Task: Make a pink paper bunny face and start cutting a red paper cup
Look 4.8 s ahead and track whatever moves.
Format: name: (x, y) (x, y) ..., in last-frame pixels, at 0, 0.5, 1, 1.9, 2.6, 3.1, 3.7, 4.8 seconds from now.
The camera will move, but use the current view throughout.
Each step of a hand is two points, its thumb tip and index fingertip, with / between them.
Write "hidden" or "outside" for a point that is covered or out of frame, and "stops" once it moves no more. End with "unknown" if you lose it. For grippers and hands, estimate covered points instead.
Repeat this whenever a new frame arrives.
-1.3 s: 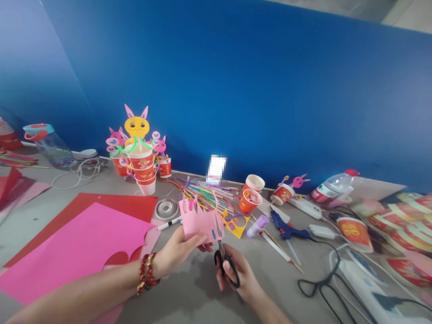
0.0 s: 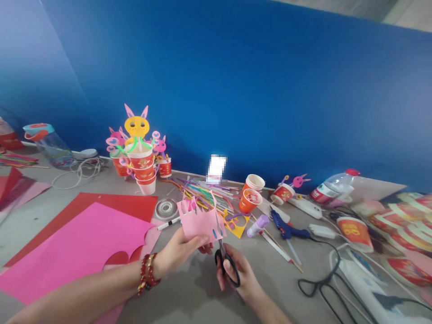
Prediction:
light pink paper with cutouts: (200, 223) (200, 223) (201, 224) (201, 224) (200, 224) (201, 225) (201, 229) (200, 233)
left hand: (209, 235)/(211, 244) (210, 235)/(211, 243) (210, 235)/(210, 243) (210, 236)/(210, 245) (211, 236)/(210, 245) (211, 238)/(210, 246) (212, 242)/(212, 252) (212, 244)/(211, 262)

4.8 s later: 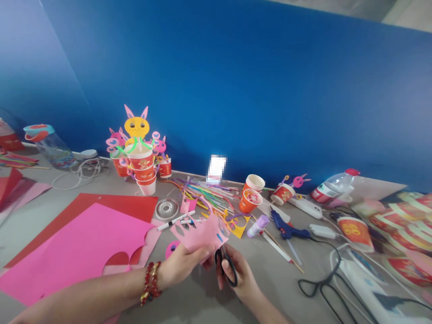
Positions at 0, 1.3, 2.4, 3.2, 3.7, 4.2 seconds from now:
light pink paper with cutouts: (200, 233) (196, 225) hidden (195, 224) (196, 225) hidden
left hand: (212, 244)/(211, 262) (209, 236)/(213, 240) unknown

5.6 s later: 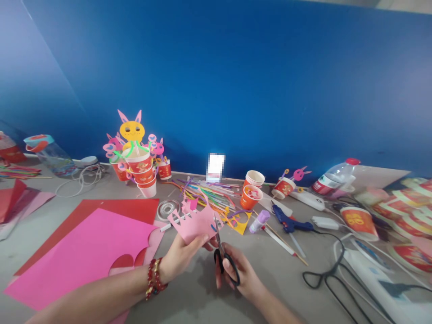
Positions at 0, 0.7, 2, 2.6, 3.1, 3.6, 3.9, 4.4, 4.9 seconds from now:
light pink paper with cutouts: (195, 224) (196, 222) (197, 220) (197, 218) (198, 218) (198, 217) (199, 216) (199, 215) (206, 204)
left hand: (212, 234)/(214, 243) (211, 233)/(216, 239) (208, 233)/(216, 235) (207, 233)/(216, 236) (205, 232)/(214, 236) (205, 233)/(212, 238) (205, 232)/(211, 238) (203, 231)/(208, 236) (195, 208)/(198, 214)
right hand: (223, 259)/(219, 264) (223, 259)/(223, 265) (224, 261)/(227, 263) (224, 260)/(228, 263) (224, 260)/(228, 262) (224, 262)/(229, 263) stops

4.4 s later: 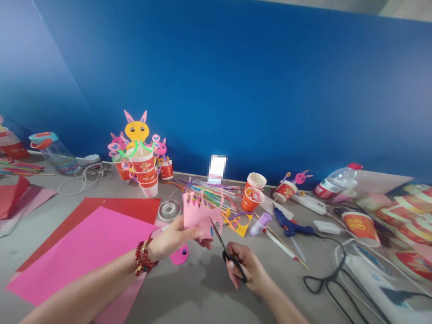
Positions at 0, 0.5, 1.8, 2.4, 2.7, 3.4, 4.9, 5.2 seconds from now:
black-handled scissors: (227, 254) (228, 253) (225, 256) (226, 254) (224, 256) (222, 260) stops
light pink paper with cutouts: (202, 216) (209, 205) (219, 220) (219, 218) (222, 219) (224, 225) (226, 228) (226, 229)
left hand: (205, 232)/(210, 237) (198, 209)/(200, 215) (210, 231)/(211, 236) (217, 236)/(213, 227) (210, 234)/(210, 236) (208, 233)/(212, 231) (214, 235)/(213, 236) (214, 235)/(212, 237)
right hand: (227, 264)/(231, 265) (225, 261)/(233, 264) (223, 265)/(228, 266) (226, 261)/(221, 266) (227, 263)/(219, 270) stops

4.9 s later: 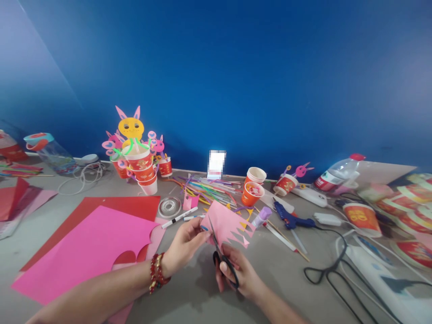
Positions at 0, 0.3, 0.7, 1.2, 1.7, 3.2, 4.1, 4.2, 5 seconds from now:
left hand: (213, 231)/(212, 232) (213, 231)/(212, 233) (213, 231)/(214, 231) (212, 231)/(214, 230) (211, 228)/(211, 230) (213, 228)/(214, 232) (209, 226)/(207, 233) (207, 222)/(206, 232) (206, 221)/(201, 233)

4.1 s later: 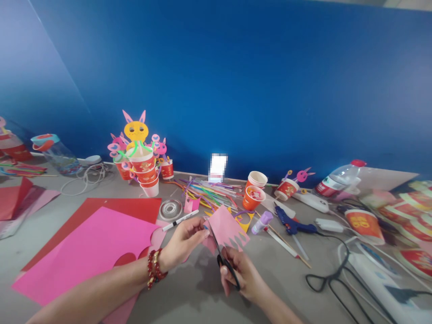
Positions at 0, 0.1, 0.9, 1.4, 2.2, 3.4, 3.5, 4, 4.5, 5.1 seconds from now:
light pink paper with cutouts: (225, 228) (225, 228) (226, 233) (226, 235) (226, 237) (221, 235) stops

